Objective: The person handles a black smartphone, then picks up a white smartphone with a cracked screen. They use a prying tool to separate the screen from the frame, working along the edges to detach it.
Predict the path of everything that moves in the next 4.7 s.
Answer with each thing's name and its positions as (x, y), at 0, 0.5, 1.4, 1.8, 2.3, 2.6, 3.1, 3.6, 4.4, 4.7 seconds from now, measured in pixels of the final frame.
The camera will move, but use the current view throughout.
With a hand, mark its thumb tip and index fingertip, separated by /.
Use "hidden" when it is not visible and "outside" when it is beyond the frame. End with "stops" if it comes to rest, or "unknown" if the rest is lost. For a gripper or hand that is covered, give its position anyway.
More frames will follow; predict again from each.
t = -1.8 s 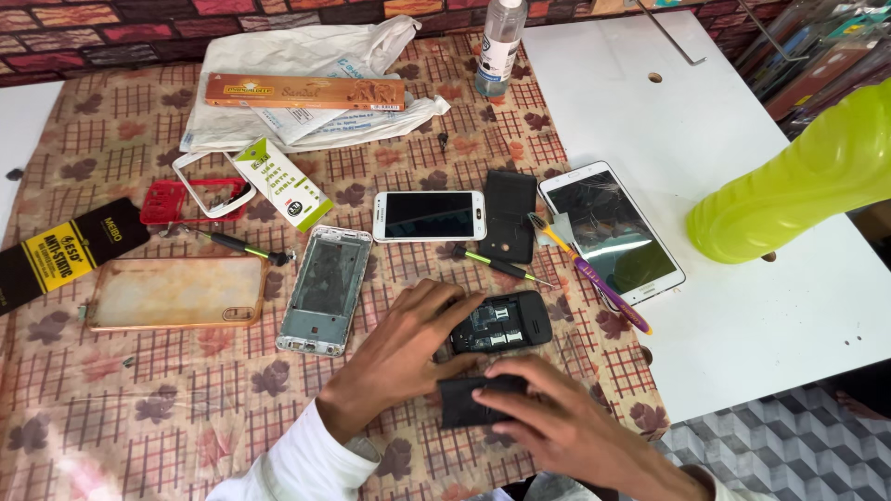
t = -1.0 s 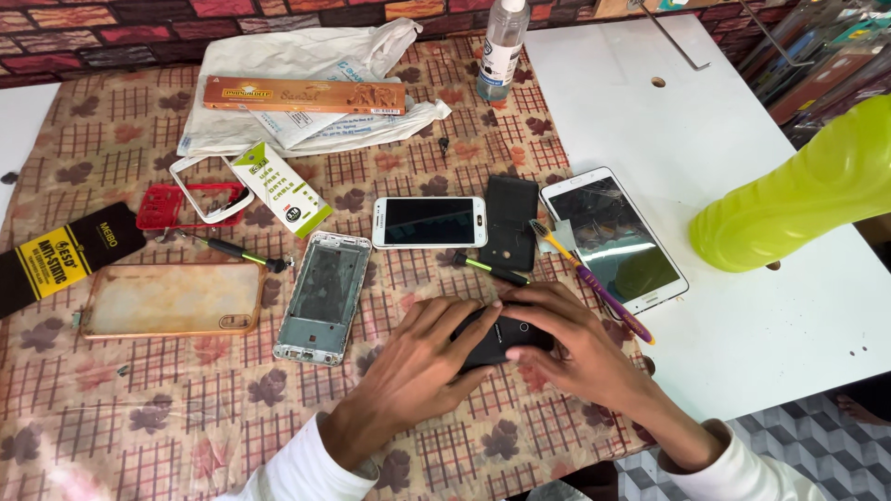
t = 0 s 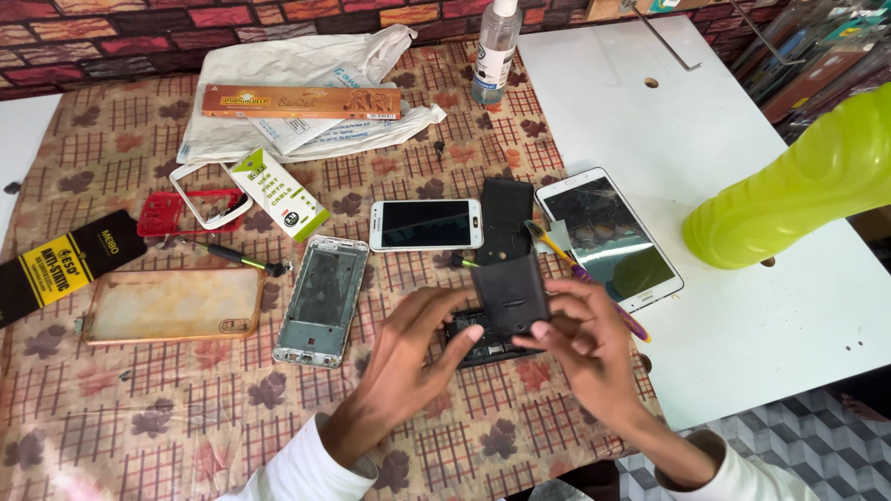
black smartphone: (493, 342) (507, 324) (488, 338) stops
black phone back cover: (510, 296) (474, 325) (472, 342) (472, 342) (475, 341) stops
left hand: (480, 334)/(470, 285) (472, 363)/(462, 272) (468, 379)/(468, 313) (466, 383)/(475, 315) (477, 380)/(476, 319) (480, 385)/(479, 320) (440, 393)/(457, 318) (448, 389)/(461, 322) (446, 382)/(459, 319) (451, 380)/(458, 321)
right hand: (541, 328)/(548, 291) (497, 389)/(483, 362) (532, 371)/(518, 307) (530, 369)/(516, 313) (530, 369)/(515, 314) (533, 368)/(517, 318) stops

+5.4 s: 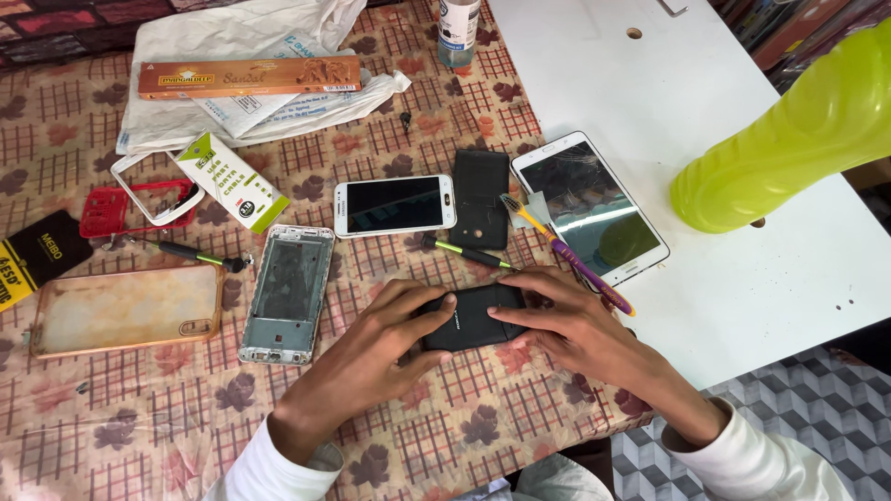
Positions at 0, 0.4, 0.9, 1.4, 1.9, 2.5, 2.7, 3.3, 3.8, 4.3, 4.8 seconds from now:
black smartphone: (472, 317) (468, 319) (466, 322) (467, 323) (466, 322) (468, 322) (466, 321) (468, 328) (466, 329) (471, 333) (465, 340)
black phone back cover: (462, 320) (457, 322) (455, 323) (455, 326) (454, 324) (456, 325) (454, 324) (457, 331) (456, 338) (470, 346) (467, 353)
left hand: (446, 366)/(450, 310) (430, 371)/(439, 308) (411, 364)/(414, 307) (414, 363)/(420, 311) (428, 372)/(425, 305) (444, 361)/(441, 302) (460, 370)/(471, 308) (453, 375)/(465, 321) (453, 343)/(455, 313) (468, 339)/(474, 316) (463, 343)/(472, 324)
right hand: (523, 341)/(489, 316) (514, 350)/(479, 323) (515, 349)/(481, 322) (513, 350)/(478, 318) (510, 356)/(476, 321) (513, 344)/(491, 295) (509, 351)/(489, 301) (517, 354)/(495, 317) (518, 340)/(499, 294) (490, 335)/(481, 319) (486, 337)/(472, 322)

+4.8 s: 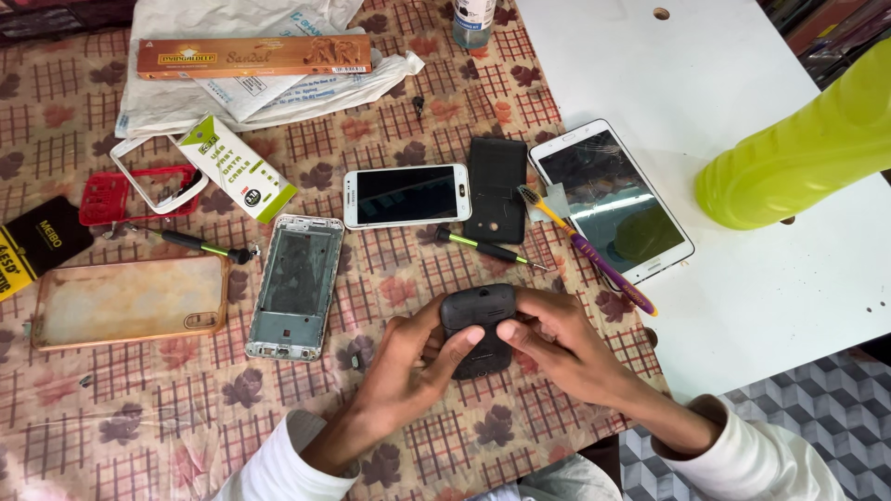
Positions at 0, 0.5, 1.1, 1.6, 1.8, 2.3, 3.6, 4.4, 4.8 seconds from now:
black smartphone: (479, 331) (486, 336) (447, 315) (449, 323) (449, 321) (441, 311) (494, 305) (478, 300) (471, 293)
black phone back cover: (480, 345) (492, 353) (457, 329) (456, 338) (456, 335) (449, 322) (495, 294) (479, 296) (471, 292)
left hand: (477, 335)/(486, 315) (487, 351)/(494, 307) (453, 302)/(447, 274) (434, 280)/(449, 251) (423, 278)/(445, 254) (427, 282)/(427, 246) (466, 324)/(463, 316) (428, 310)/(451, 283) (462, 329)/(451, 279)
right hand: (500, 328)/(485, 313) (509, 305)/(521, 334) (481, 373)/(473, 289) (488, 379)/(469, 303) (491, 366)/(468, 304) (477, 369)/(463, 302) (525, 304)/(534, 290) (513, 323)/(496, 289) (516, 333)/(482, 288)

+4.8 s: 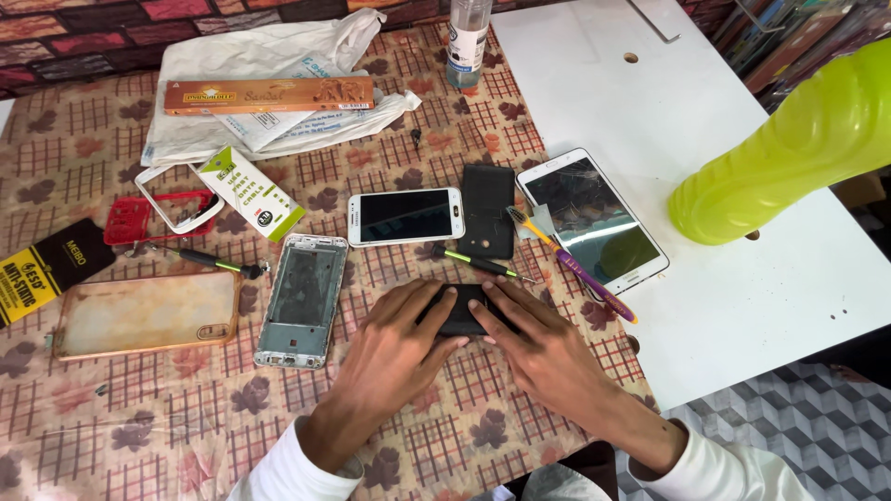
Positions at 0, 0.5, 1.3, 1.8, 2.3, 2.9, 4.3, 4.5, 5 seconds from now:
black smartphone: (466, 310) (464, 299) (457, 293) (461, 293) (458, 295) (466, 291) (427, 287) stops
black phone back cover: (466, 309) (470, 297) (472, 291) (475, 290) (473, 291) (478, 289) (472, 282) (472, 282) hidden
white cracked-screen smartphone: (593, 223) (593, 223) (589, 225) (593, 219) (596, 207) (522, 413) (513, 368) (472, 305) (490, 299)
left hand: (458, 345)/(447, 296) (438, 326)/(448, 296) (435, 321)/(438, 281) (437, 321)/(440, 283) (435, 322)/(437, 282) (435, 321)/(441, 279) (440, 313)/(464, 332) (376, 297)/(439, 299) (436, 324)/(451, 306)
right hand: (510, 348)/(476, 304) (495, 328)/(479, 280) (594, 228)/(628, 170) (581, 228)/(604, 178) (639, 226)/(650, 212) (510, 456)/(496, 443) (501, 371)/(500, 361) (525, 304)/(535, 304) (520, 256)/(512, 280)

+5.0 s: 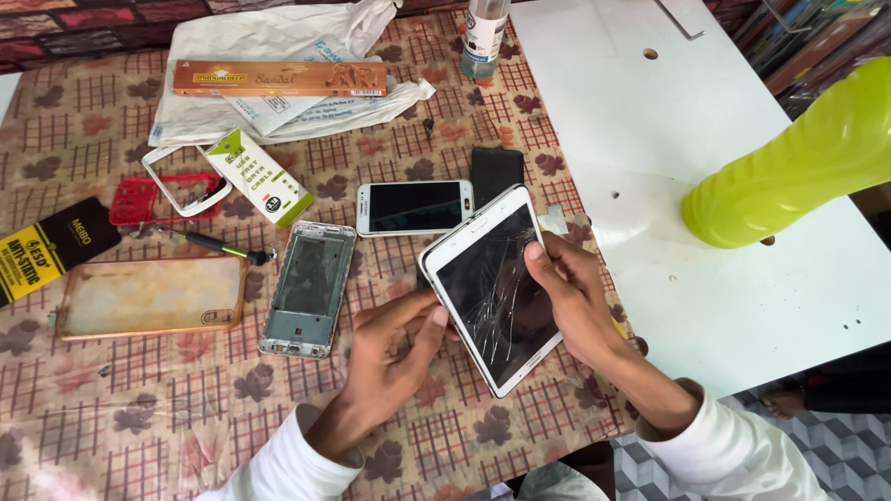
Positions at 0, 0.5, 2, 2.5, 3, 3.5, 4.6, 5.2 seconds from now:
white cracked-screen smartphone: (498, 289) (495, 288) (496, 292) (500, 290) (501, 286) (506, 282) (506, 279) (510, 276)
left hand: (442, 313)/(457, 295) (446, 331)/(459, 301) (456, 329)/(467, 303) (471, 343)/(471, 303) (482, 358)/(485, 318) (491, 367)/(498, 317) (485, 373)/(501, 338) (482, 369)/(501, 343)
right hand: (529, 247)/(520, 271) (532, 244)/(514, 266) (521, 244)/(498, 252) (526, 241)/(509, 260) (530, 238)/(509, 256) (537, 234)/(516, 253) (541, 231)/(522, 255) (542, 231)/(518, 247)

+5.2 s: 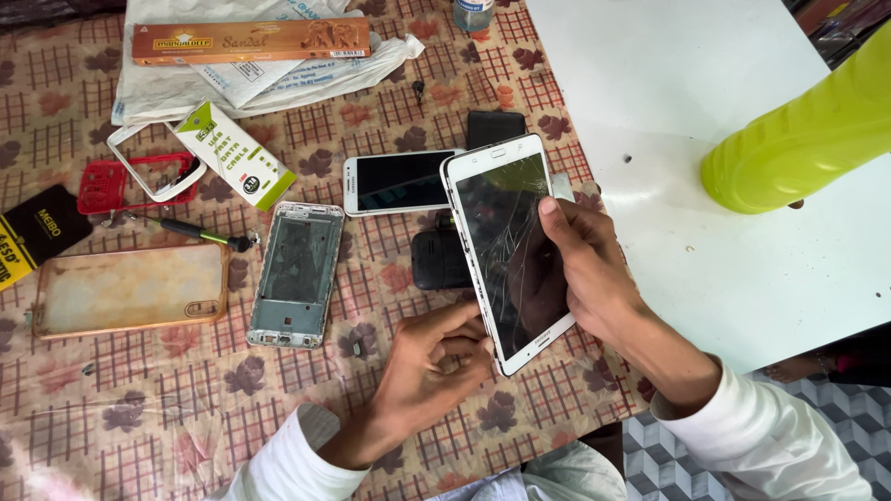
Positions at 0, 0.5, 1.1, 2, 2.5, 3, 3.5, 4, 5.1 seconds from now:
left hand: (483, 350)/(503, 324) (495, 353)/(496, 330) (493, 350)/(506, 319) (490, 354)/(498, 333) (476, 351)/(489, 348) (483, 347)/(485, 349) (484, 349)/(490, 345) (483, 342)/(493, 339) (485, 349)/(489, 348)

